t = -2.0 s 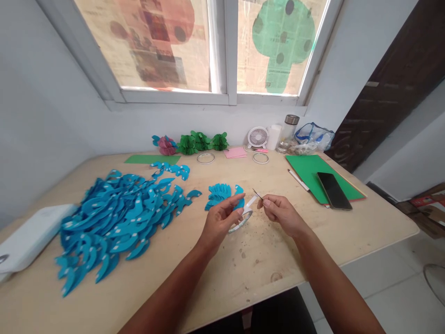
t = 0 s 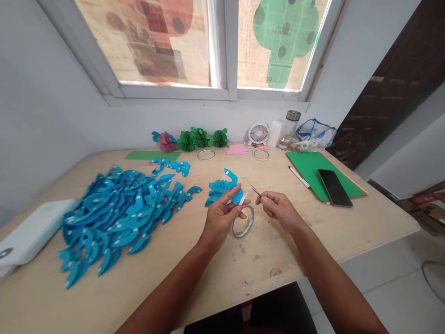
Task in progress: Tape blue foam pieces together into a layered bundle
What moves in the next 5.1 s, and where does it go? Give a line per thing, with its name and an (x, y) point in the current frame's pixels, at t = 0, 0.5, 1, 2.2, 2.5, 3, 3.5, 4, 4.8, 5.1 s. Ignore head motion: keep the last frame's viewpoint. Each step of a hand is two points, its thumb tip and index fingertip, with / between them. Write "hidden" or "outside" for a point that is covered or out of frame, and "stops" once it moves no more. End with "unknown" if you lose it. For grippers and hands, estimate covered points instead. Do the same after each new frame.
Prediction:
white tape roll: (243, 221) (243, 226) (239, 224) (235, 232) stops
small thread snips: (257, 192) (257, 192) (257, 193) (248, 204) stops
curved blue foam piece: (232, 179) (233, 176) (244, 196) stops
left hand: (246, 205)/(242, 186) (248, 208)/(236, 181) (245, 206)/(239, 184) (243, 207)/(244, 208) stops
right hand: (261, 199)/(258, 206) (261, 199)/(257, 206) (261, 199)/(257, 206) (250, 210)/(249, 216) stops

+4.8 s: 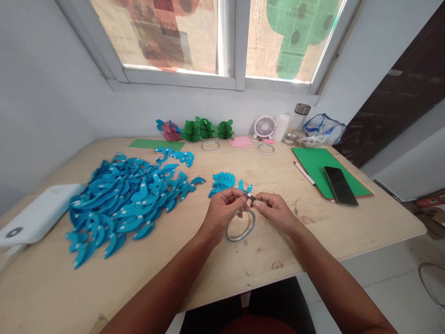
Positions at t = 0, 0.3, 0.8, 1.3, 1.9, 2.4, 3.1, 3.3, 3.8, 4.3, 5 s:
small thread snips: (253, 199) (253, 199) (253, 198) (260, 192) (257, 194) (257, 196) (260, 198) (266, 194) (271, 192) (273, 193) (259, 195)
left hand: (248, 199)/(248, 203) (248, 200)/(248, 204) (249, 199)/(248, 203) (254, 203)/(255, 198) (252, 201)/(252, 194) (252, 202)/(253, 197) (254, 202)/(253, 196) (252, 202)/(252, 195) (255, 206)/(257, 198) (256, 205)/(255, 201) (252, 200)/(248, 200)
right hand: (253, 204)/(251, 211) (253, 204)/(252, 211) (254, 203)/(253, 211) (255, 203)/(254, 201) (258, 200)/(253, 204) (254, 202)/(252, 204) (252, 206)/(253, 204) (255, 202)/(257, 201) (259, 199)/(261, 202) (260, 199)/(263, 203) (257, 202)/(254, 204)

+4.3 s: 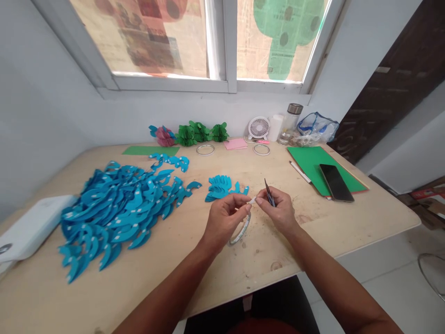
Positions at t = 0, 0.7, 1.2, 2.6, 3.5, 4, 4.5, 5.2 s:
small thread snips: (269, 194) (255, 196) (255, 199) (256, 199) (254, 200) stops
left hand: (252, 206)/(251, 202) (247, 202)/(244, 202) (249, 203)/(246, 205) (248, 203)/(246, 205) (244, 200)/(241, 199) (249, 204)/(247, 205) stops
right hand: (256, 200)/(259, 204) (253, 203)/(250, 206) (250, 206)/(250, 210) (250, 204)/(250, 208) (249, 206)/(248, 208) stops

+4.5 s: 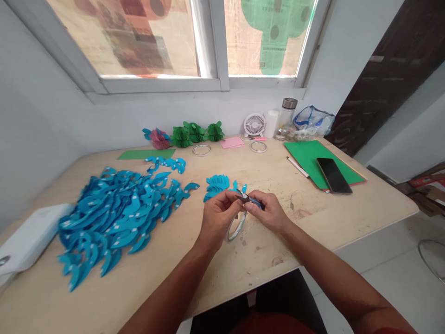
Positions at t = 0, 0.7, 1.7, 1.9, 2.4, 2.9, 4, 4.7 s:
left hand: (245, 202)/(244, 201) (245, 202)/(244, 202) (245, 203)/(244, 204) (245, 203)/(244, 204) (245, 201)/(243, 203) (241, 199)/(239, 194) (241, 202)/(237, 180) (241, 200)/(230, 175)

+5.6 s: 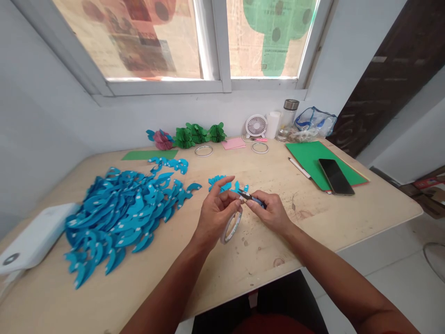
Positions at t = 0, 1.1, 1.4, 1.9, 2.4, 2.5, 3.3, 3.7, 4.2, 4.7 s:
white tape roll: (232, 225) (230, 220) (230, 220) (231, 220) (238, 226) (239, 226) (254, 218) (264, 192) (277, 182) (278, 181)
small thread snips: (252, 199) (250, 199) (251, 198) (254, 193) (257, 193) (257, 193) (263, 191) (284, 178) (276, 178) (283, 176)
left hand: (244, 202)/(235, 178) (240, 198)/(230, 178) (242, 199)/(231, 177) (241, 198)/(230, 177) (248, 205)/(234, 176) (250, 205)/(236, 176) (248, 205)/(238, 180) (238, 199)/(235, 182) (242, 208)/(250, 200) (241, 206)/(248, 200)
right hand: (248, 203)/(250, 208) (246, 205)/(247, 208) (247, 203)/(248, 207) (249, 199)/(251, 201) (248, 201)/(249, 198) (249, 201)/(250, 202) (255, 196)/(256, 200) (277, 179)/(274, 182) (279, 180)/(278, 180) (277, 177)/(286, 187)

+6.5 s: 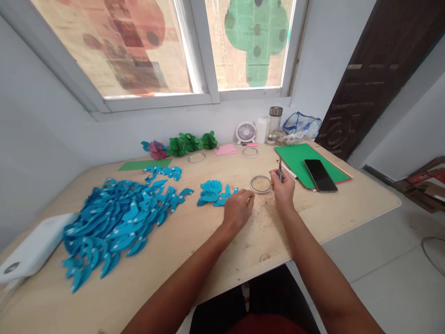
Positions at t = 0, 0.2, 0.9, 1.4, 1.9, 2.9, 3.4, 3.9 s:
small thread snips: (280, 171) (266, 175) (251, 186) (248, 187) (241, 194) (235, 202) (239, 198) (245, 190)
curved blue foam piece: (234, 192) (234, 192) (237, 195) (238, 201) (234, 207) (219, 202) (220, 198) (232, 199)
left hand: (251, 198)/(255, 198) (228, 201)/(227, 202) (232, 204)/(231, 203) (234, 200)/(232, 195) (233, 201)/(233, 199) (222, 194)/(223, 196) (217, 190)/(218, 190) (231, 197)/(234, 197)
right hand: (271, 172)/(270, 176) (259, 178)/(259, 182) (246, 190)/(248, 196) (242, 191)/(245, 196) (242, 199)/(241, 198) (240, 204)/(240, 203) (241, 201)/(241, 202) (237, 195)/(240, 197)

